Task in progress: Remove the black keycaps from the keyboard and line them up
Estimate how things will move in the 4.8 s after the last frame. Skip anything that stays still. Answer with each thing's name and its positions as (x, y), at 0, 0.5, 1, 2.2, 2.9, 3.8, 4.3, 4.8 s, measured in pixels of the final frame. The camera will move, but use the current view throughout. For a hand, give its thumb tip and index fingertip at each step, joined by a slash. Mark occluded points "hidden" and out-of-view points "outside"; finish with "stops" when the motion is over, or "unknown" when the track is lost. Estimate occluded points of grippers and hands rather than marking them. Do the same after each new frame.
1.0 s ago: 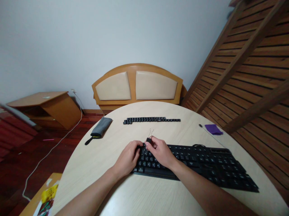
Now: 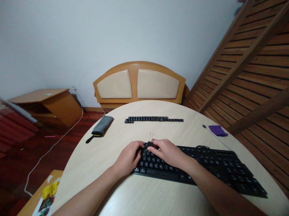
black keycap: hidden (149, 150) (148, 151) (143, 141) (135, 122) stops
left hand: (139, 152)/(145, 149) (145, 154)/(146, 150) (147, 154)/(147, 151) (142, 144)/(144, 141) (135, 124)/(136, 122) stops
right hand: (148, 147)/(153, 152) (149, 143)/(150, 146) (149, 143)/(149, 147) (149, 144)/(150, 148) stops

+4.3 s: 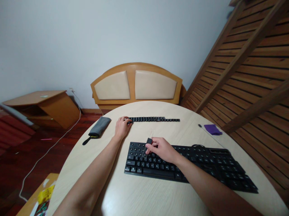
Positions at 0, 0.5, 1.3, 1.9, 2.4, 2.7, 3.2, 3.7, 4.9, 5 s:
black wire keycap puller: (149, 142) (149, 141) (150, 137) (150, 141) (148, 142) (147, 143) (145, 147) (145, 144) (147, 142) (147, 141)
left hand: (131, 123)/(132, 121) (131, 123)/(132, 121) (139, 149)/(144, 144) (139, 150)/(144, 146) (140, 150)/(144, 145) (140, 149)/(144, 146) (141, 149)/(144, 146) (141, 153)/(142, 153) (142, 154)/(142, 154) (143, 154)/(142, 154)
right hand: (145, 145)/(147, 150) (145, 145)/(147, 150) (147, 140)/(146, 142) (146, 142)/(146, 145) (145, 144)/(146, 148) (144, 146)/(144, 148) (143, 151)/(145, 154) (144, 147)/(150, 152) (145, 145)/(149, 150) (145, 145)/(149, 149)

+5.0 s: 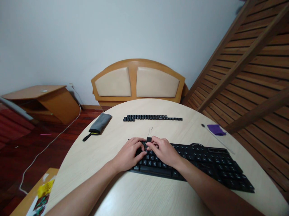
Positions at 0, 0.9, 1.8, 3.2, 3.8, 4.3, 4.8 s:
black keycap: hidden (146, 149) (148, 147) (136, 120) stops
left hand: (145, 153)/(144, 152) (145, 151)/(146, 148) (146, 152)/(150, 150) (136, 121)/(138, 119) stops

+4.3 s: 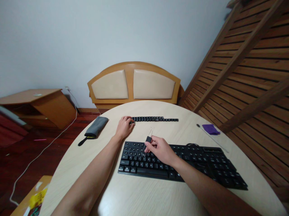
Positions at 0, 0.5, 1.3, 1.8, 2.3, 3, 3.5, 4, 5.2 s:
black wire keycap puller: (149, 140) (149, 140) (149, 140) (152, 137) (152, 141) (150, 143) (149, 146) (150, 144) (152, 141)
left hand: (134, 124)/(134, 122) (133, 124)/(134, 121) (133, 124)/(134, 120) (139, 143)/(142, 139) (140, 148)/(144, 146) (141, 150)/(144, 150) (141, 150)/(145, 150) (142, 151)/(145, 150) (145, 154)/(145, 149)
right hand: (144, 142)/(146, 147) (144, 142)/(146, 147) (144, 142)/(146, 147) (148, 140)/(149, 142) (149, 144)/(151, 148) (148, 146)/(151, 151) (147, 150)/(152, 154) (148, 147)/(153, 154) (149, 144)/(148, 149)

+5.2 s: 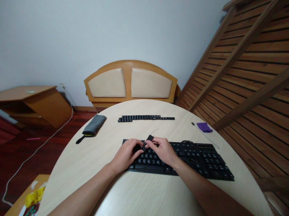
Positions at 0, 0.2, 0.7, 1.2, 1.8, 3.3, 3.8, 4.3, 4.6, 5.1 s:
black wire keycap puller: (150, 139) (150, 139) (150, 138) (150, 139) (149, 139) (144, 140) (139, 140) (139, 141) stops
black keyboard: (174, 158) (174, 158) (174, 158) (174, 158) (174, 158) (174, 158) (168, 159) stops
black keycap: (144, 149) (144, 149) (145, 148) (136, 121) stops
left hand: (142, 151)/(143, 146) (143, 152)/(147, 149) (142, 150)/(146, 148) (135, 122)/(136, 120) (133, 122)/(134, 120) (143, 140)/(144, 142) (140, 140)/(140, 141) (139, 142)/(139, 144) (138, 142)/(139, 144) (138, 143)/(140, 146)
right hand: (146, 141)/(145, 146) (146, 142)/(146, 147) (146, 141)/(146, 146) (146, 141)/(146, 148) (146, 142)/(146, 148) (146, 142)/(147, 149) (149, 134)/(144, 138) (147, 141)/(145, 144) (146, 144)/(144, 146) (146, 147)/(144, 151)

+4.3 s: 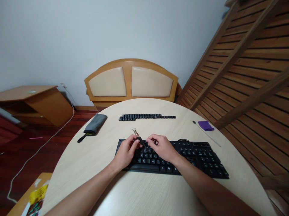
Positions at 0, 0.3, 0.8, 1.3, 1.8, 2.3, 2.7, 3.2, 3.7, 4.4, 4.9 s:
black keycap: hidden hidden hidden hidden hidden (144, 147) (144, 147) (145, 132) (139, 120) stops
left hand: (140, 140)/(140, 142) (139, 141)/(140, 142) (139, 142)/(141, 144) (141, 146)/(141, 149) (140, 140)/(137, 143) (138, 138)/(136, 140) (139, 138)/(136, 141) stops
right hand: (148, 140)/(146, 143) (147, 142)/(145, 145) (147, 146)/(145, 149) (147, 146)/(146, 149) (145, 152)/(145, 149) (145, 151)/(143, 141) (143, 151)/(142, 147) (145, 134)/(144, 132) (141, 121)/(139, 120) (138, 120)/(137, 118) (138, 120)/(136, 118)

